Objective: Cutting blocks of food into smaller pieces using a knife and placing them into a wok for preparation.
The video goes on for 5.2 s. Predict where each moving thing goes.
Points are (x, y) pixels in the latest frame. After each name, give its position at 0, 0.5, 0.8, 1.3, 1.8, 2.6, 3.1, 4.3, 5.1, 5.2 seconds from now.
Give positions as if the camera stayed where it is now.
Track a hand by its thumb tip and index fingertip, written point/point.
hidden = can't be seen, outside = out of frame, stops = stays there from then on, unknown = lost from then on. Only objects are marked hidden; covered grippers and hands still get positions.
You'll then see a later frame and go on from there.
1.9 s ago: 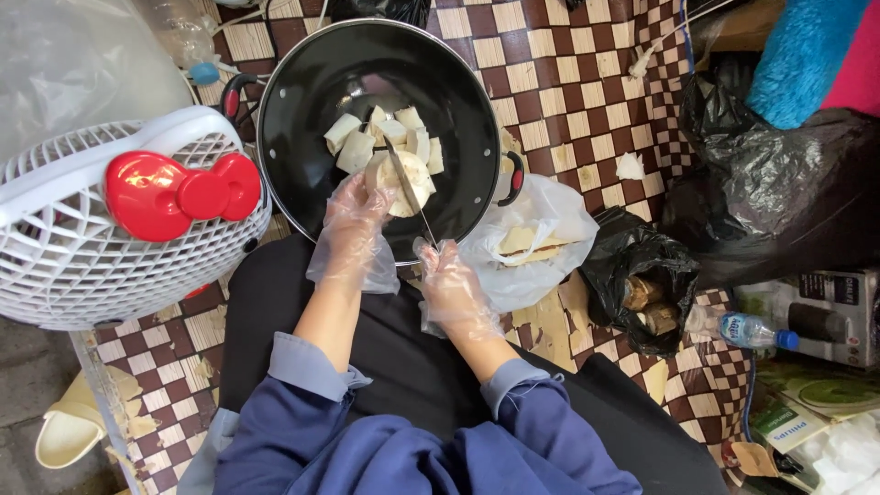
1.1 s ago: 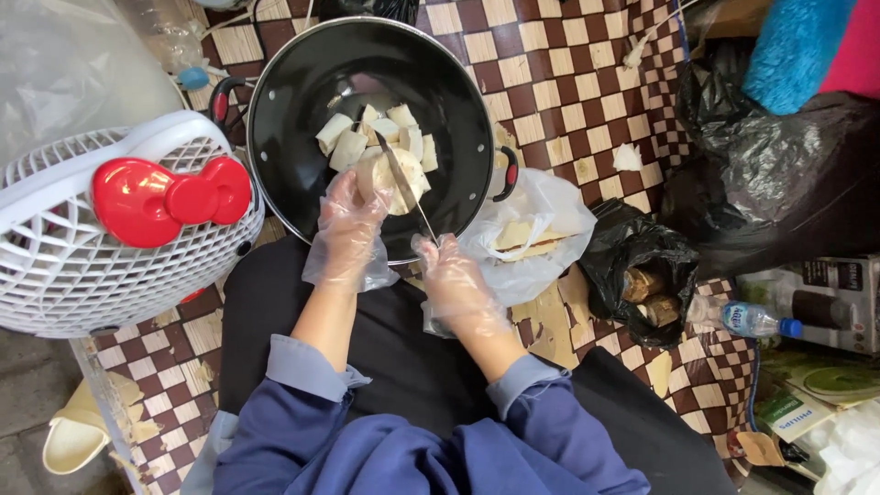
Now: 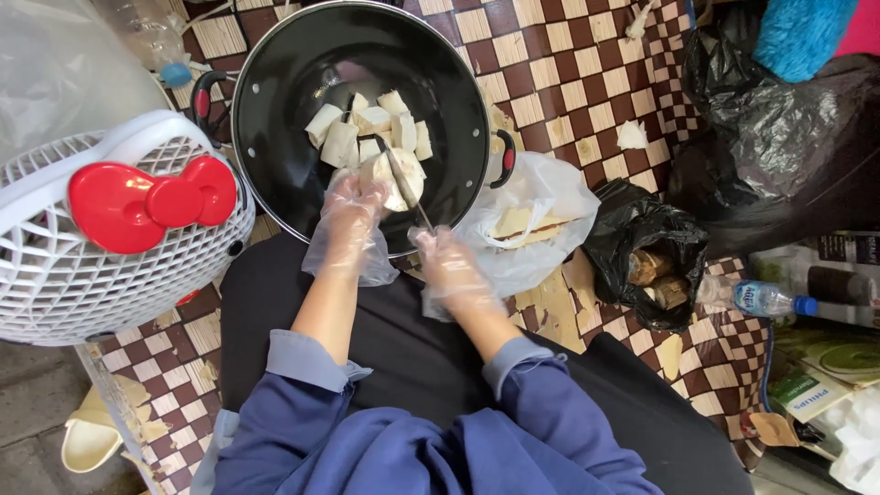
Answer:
kitchen knife: (410, 195) (424, 195) (434, 183) (426, 187) (413, 190) (408, 206) (463, 161) (397, 170) (392, 180) (393, 179)
round peeled cassava block: (393, 179) (373, 188) (366, 179) (378, 172) (383, 170) (376, 172) hidden hidden hidden hidden
white cassava chunk: hidden hidden hidden hidden hidden hidden (397, 134) (362, 168) (360, 164) (360, 161)
left hand: (389, 182)/(373, 173) (376, 180)/(363, 180) (389, 185)/(354, 170) (384, 182)/(372, 169) (384, 178)/(372, 162) (372, 184)/(375, 166) (421, 158)/(416, 129) (361, 171)/(347, 171) (348, 177)/(342, 166) (350, 175)/(342, 165)
right hand: (411, 237)/(431, 240) (425, 230)/(434, 254) (440, 225)/(447, 249) (432, 229)/(437, 239) (423, 233)/(431, 232) (415, 237)/(430, 241) (456, 198)/(458, 222) (421, 228)/(417, 243) (420, 236)/(415, 246) (419, 238)/(415, 245)

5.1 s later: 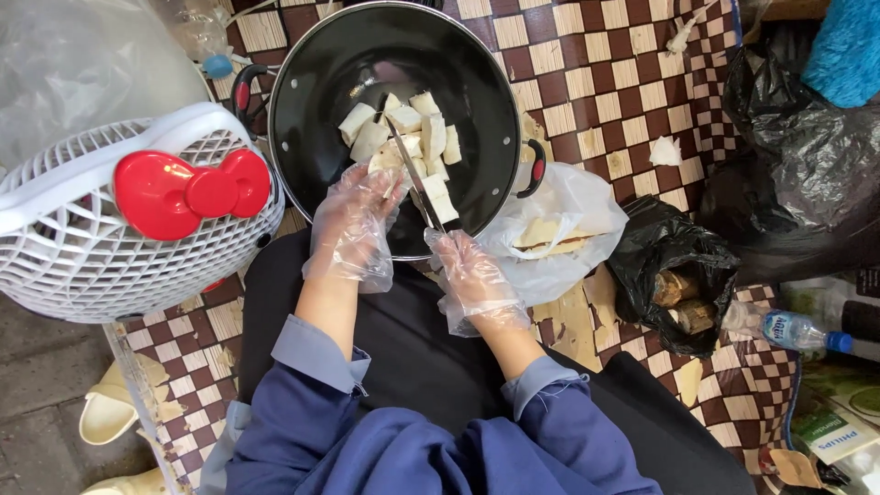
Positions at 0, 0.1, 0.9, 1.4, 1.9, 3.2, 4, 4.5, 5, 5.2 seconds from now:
kitchen knife: (418, 186) (418, 185) (418, 198) (417, 190) (465, 180) (411, 196) (411, 200) (414, 201) (455, 183) (460, 185)
white cassava chunk: (386, 168) (387, 165) (392, 170) (390, 172) (385, 173) (390, 170) (382, 174) (383, 177) (372, 176) (358, 165)
left hand: (374, 179)/(369, 169) (376, 178)/(369, 168) (400, 183)/(374, 151) (391, 187)/(378, 164) (378, 177)/(368, 167) (379, 176)/(370, 165) (378, 177)/(366, 176) (373, 177)/(365, 175) (352, 168)/(347, 171) (351, 168)/(340, 156)
right hand: (441, 244)/(436, 253) (440, 246)/(435, 252) (425, 251)/(436, 245) (430, 253)/(441, 245) (457, 225)/(467, 233) (422, 254)/(431, 256) (417, 256)/(421, 259) (421, 240)/(425, 279) (454, 227)/(457, 238) (458, 225)/(460, 236)

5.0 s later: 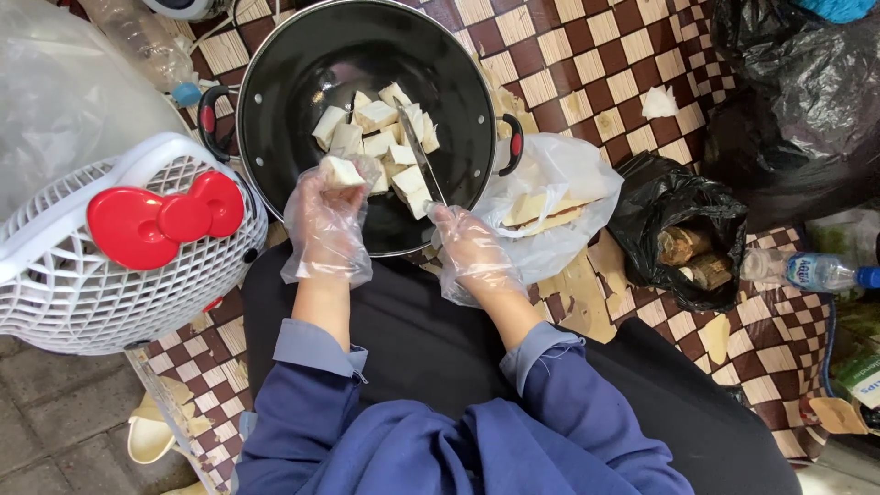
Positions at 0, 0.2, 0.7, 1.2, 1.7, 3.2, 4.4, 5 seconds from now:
kitchen knife: (425, 166) (429, 168) (456, 141) (457, 135) (419, 168) (397, 191) (395, 177) (423, 167)
white cassava chunk: (342, 172) (327, 163) (332, 100) stops
white cassava chunk: (413, 191) (413, 191) (417, 178) (407, 158) (373, 157) (345, 159) (356, 163) (349, 154)
left hand: (322, 168)/(319, 171) (321, 168)/(310, 158) (450, 187)/(408, 192) (427, 169)/(396, 171) (367, 162)/(352, 149) (359, 159)/(340, 141) (344, 157)/(331, 155) (336, 146)/(338, 153)
right hand: (427, 211)/(439, 222) (430, 209)/(441, 219) (453, 206)/(465, 200) (453, 192)/(457, 192) (438, 210)/(436, 221) (421, 245)/(421, 236) (419, 223)/(431, 230) (429, 211)/(440, 220)

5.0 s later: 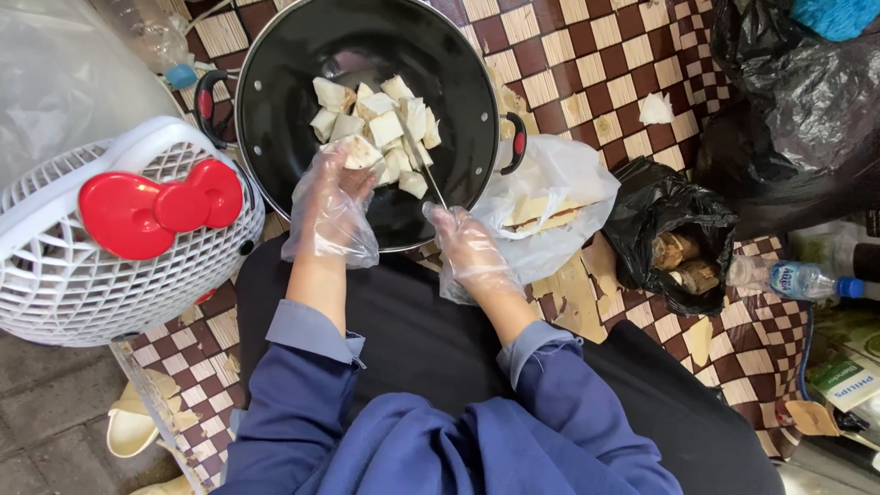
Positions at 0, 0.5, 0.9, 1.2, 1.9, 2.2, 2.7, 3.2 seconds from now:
kitchen knife: (425, 168) (389, 183) (392, 178) (393, 179) (398, 179) (393, 187) (393, 179) (388, 179)
left hand: (337, 143)/(338, 151) (341, 153)/(328, 151) (347, 147)/(333, 141) (352, 139)/(339, 134) (371, 150)/(347, 133) (365, 153)/(348, 143) (363, 160)/(352, 143) (355, 158)/(341, 152)
right hand: (430, 211)/(439, 221) (407, 235)/(415, 246) (411, 233)/(424, 235) (410, 231)/(421, 238) (409, 231)/(423, 243) (404, 235)/(421, 246) (410, 224)/(418, 247) (408, 223)/(408, 244)

